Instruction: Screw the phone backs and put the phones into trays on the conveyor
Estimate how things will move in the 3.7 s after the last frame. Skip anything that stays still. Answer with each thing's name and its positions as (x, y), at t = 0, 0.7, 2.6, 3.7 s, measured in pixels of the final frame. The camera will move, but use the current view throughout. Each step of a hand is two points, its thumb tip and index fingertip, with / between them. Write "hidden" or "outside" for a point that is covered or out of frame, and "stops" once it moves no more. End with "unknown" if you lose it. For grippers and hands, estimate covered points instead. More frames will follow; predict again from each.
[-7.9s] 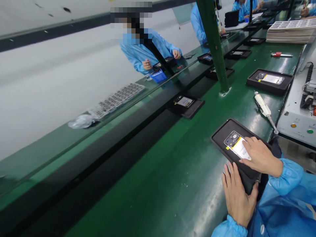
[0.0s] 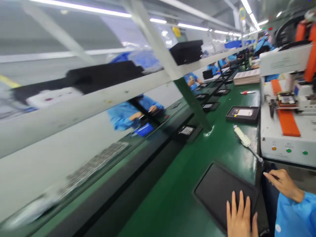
black rectangular tray: hidden (225, 182) (222, 192) (222, 187)
black tray holding a phone: (187, 132) (187, 132) (187, 132) (199, 154)
right hand: (264, 174)/(269, 184) (232, 166)/(234, 162) (235, 161)/(238, 164) (236, 156)/(240, 162)

